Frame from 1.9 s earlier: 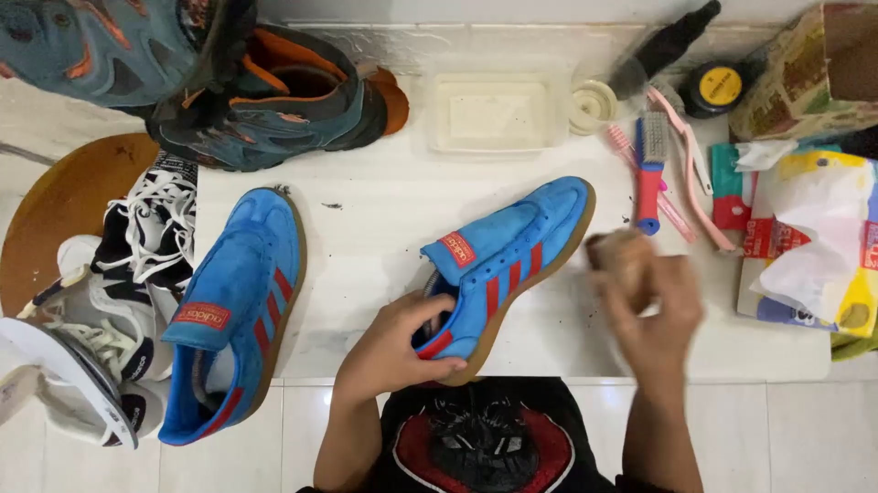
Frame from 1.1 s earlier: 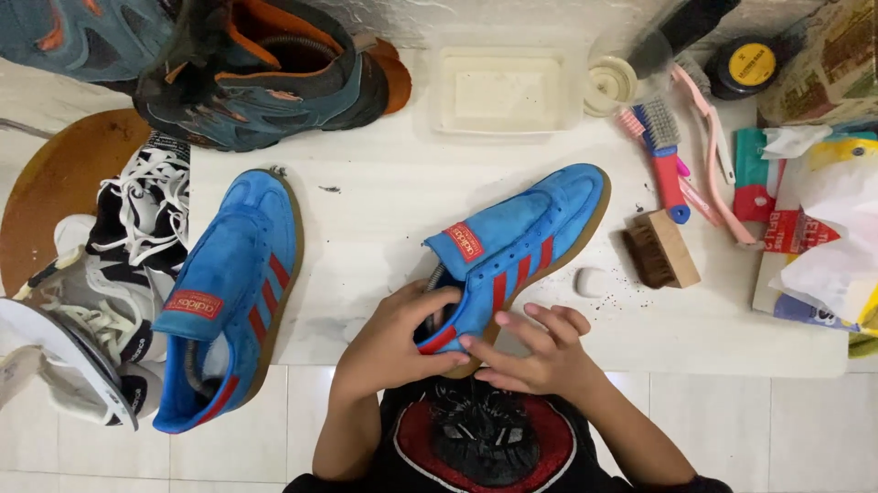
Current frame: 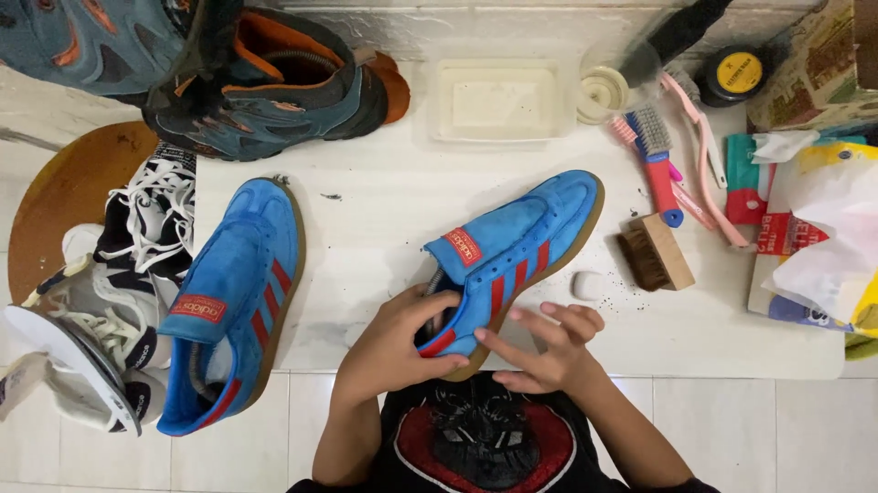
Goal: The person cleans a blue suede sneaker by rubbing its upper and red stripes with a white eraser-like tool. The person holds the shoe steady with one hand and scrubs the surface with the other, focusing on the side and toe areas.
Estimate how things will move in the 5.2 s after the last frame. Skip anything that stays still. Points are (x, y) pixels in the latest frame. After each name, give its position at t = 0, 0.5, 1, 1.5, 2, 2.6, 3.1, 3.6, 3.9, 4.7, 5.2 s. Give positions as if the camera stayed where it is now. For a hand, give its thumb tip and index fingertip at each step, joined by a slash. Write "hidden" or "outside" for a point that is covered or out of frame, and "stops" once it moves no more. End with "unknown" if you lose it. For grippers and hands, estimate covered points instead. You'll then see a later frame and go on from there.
blue suede sneaker with red stripes: (510, 262) (511, 262) (511, 262) (511, 263) (506, 263) (535, 264) (525, 266) (527, 266) (527, 266) (520, 242) (519, 240)
white suede eraser: (587, 285) (587, 285) (587, 285) (587, 285) (588, 287) (527, 344) (519, 330) (502, 354) (509, 339) (492, 311) (511, 275)
left hand: (463, 364)/(464, 303) (464, 364)/(465, 307) (464, 365)/(465, 310) (462, 362)/(464, 311) (465, 345)/(458, 315) (501, 350)/(505, 340) (483, 372)/(503, 324) (469, 368)/(499, 318) (472, 366)/(503, 317) (466, 330)/(489, 275) (465, 331)/(490, 274)
right hand: (494, 382)/(481, 343) (473, 384)/(457, 336) (483, 384)/(465, 336) (503, 359)/(487, 323) (580, 292)/(587, 274) (509, 359)/(532, 344) (505, 347)/(515, 335) (496, 372)/(500, 362) (502, 365)/(508, 349) (486, 325)/(487, 310) (505, 288)/(512, 274)

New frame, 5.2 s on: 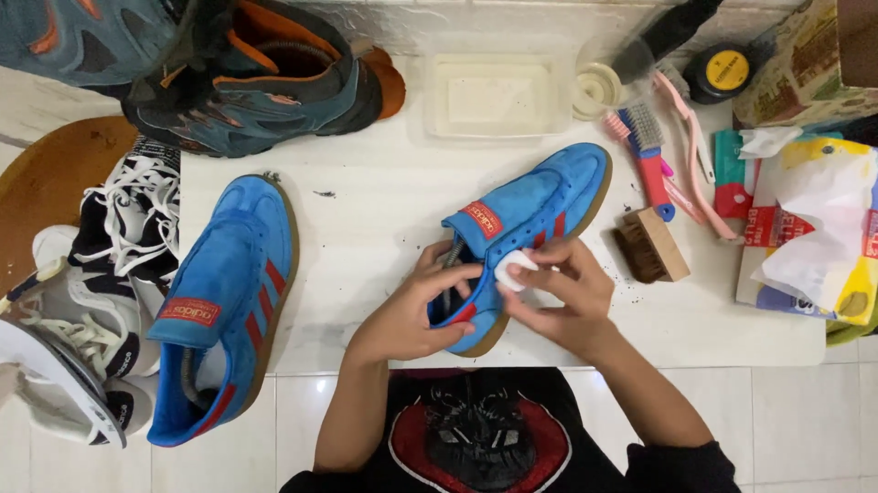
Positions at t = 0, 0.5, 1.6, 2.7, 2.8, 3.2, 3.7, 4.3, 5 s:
white suede eraser: (514, 270) (510, 284) (506, 291) (504, 303) (520, 275) (513, 284) (527, 262) (520, 265) (506, 300)
right hand: (505, 284)/(513, 269) (502, 300)/(507, 285) (495, 309)/(500, 298) (491, 318)/(494, 308) (505, 293)/(512, 280) (499, 305)/(506, 291) (512, 282)/(519, 271) (508, 280)/(513, 272) (497, 314)/(498, 310)

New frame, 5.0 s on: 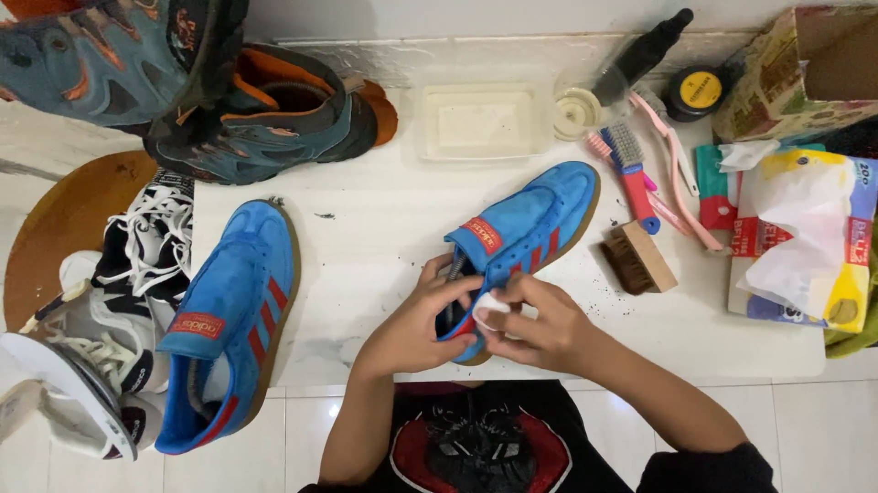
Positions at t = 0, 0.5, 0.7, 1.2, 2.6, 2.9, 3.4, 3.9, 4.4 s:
white suede eraser: (491, 310) (499, 294) (509, 278) (499, 301) (508, 266) (492, 288) (482, 306) (499, 288) (497, 284)
left hand: (471, 339)/(491, 282) (472, 337)/(490, 281) (471, 339)/(491, 283) (468, 337)/(488, 281) (457, 267)/(472, 278) (462, 269)/(475, 284) (463, 269)/(475, 287) (466, 270)/(477, 282) (459, 259)/(458, 284)
right hand: (486, 325)/(485, 321) (488, 314)/(496, 306) (497, 296)/(503, 290) (490, 323)/(495, 311) (503, 280)/(499, 267) (484, 301)/(487, 295) (473, 321)/(474, 315) (495, 309)/(504, 278) (491, 296)/(489, 290)

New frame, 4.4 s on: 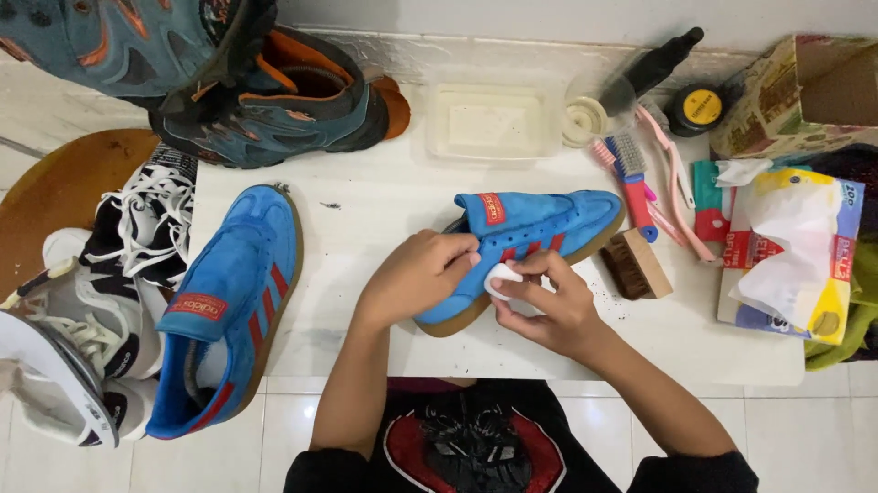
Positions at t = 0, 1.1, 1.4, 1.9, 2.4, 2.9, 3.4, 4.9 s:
white suede eraser: (502, 281) (515, 258) (514, 259) (505, 272) (513, 277) (479, 304) (482, 297) (507, 269)
left hand: (466, 254)/(464, 279) (470, 247)/(477, 261) (473, 246)/(468, 264) (459, 255)/(467, 265) (461, 261)/(471, 270) (461, 262)/(475, 270) (458, 259)/(472, 268) (456, 255)/(463, 271)
right hand: (496, 293)/(495, 286) (503, 271)/(507, 265) (504, 274)/(510, 266) (499, 283)/(500, 265) (501, 283)/(507, 270) (469, 311)/(469, 301) (469, 312)/(475, 294) (493, 273)/(506, 263)

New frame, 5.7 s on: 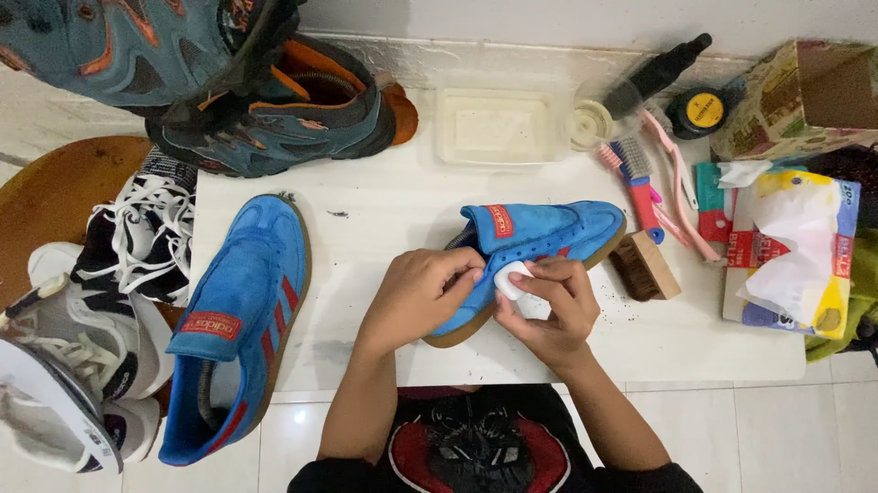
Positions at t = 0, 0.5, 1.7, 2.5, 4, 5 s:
white suede eraser: (514, 281) (515, 281) (515, 280) (517, 278) (501, 289) (483, 306)
right hand: (499, 286)/(512, 279) (499, 287)/(512, 278) (498, 285)/(512, 275) (499, 283)/(516, 273) (487, 296)/(497, 287) (471, 314)/(477, 306)

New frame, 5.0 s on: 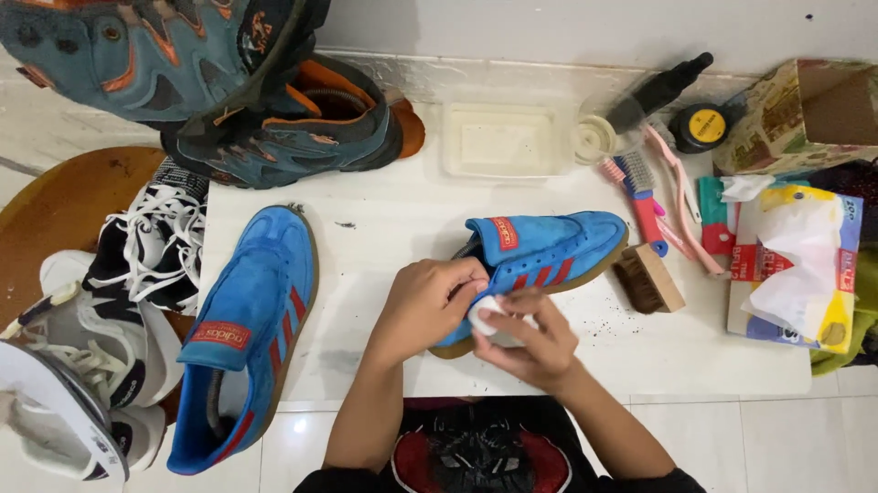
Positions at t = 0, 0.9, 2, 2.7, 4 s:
white suede eraser: (488, 316) (482, 321) (495, 311) (495, 318) (589, 305)
left hand: (476, 278)/(474, 298) (476, 275)/(475, 299) (479, 274)/(475, 299) (480, 279)/(486, 291) (476, 261)/(483, 279)
right hand: (477, 324)/(483, 317) (472, 329)/(476, 320) (481, 324)/(493, 312) (484, 327)/(486, 319) (582, 311)/(595, 307)

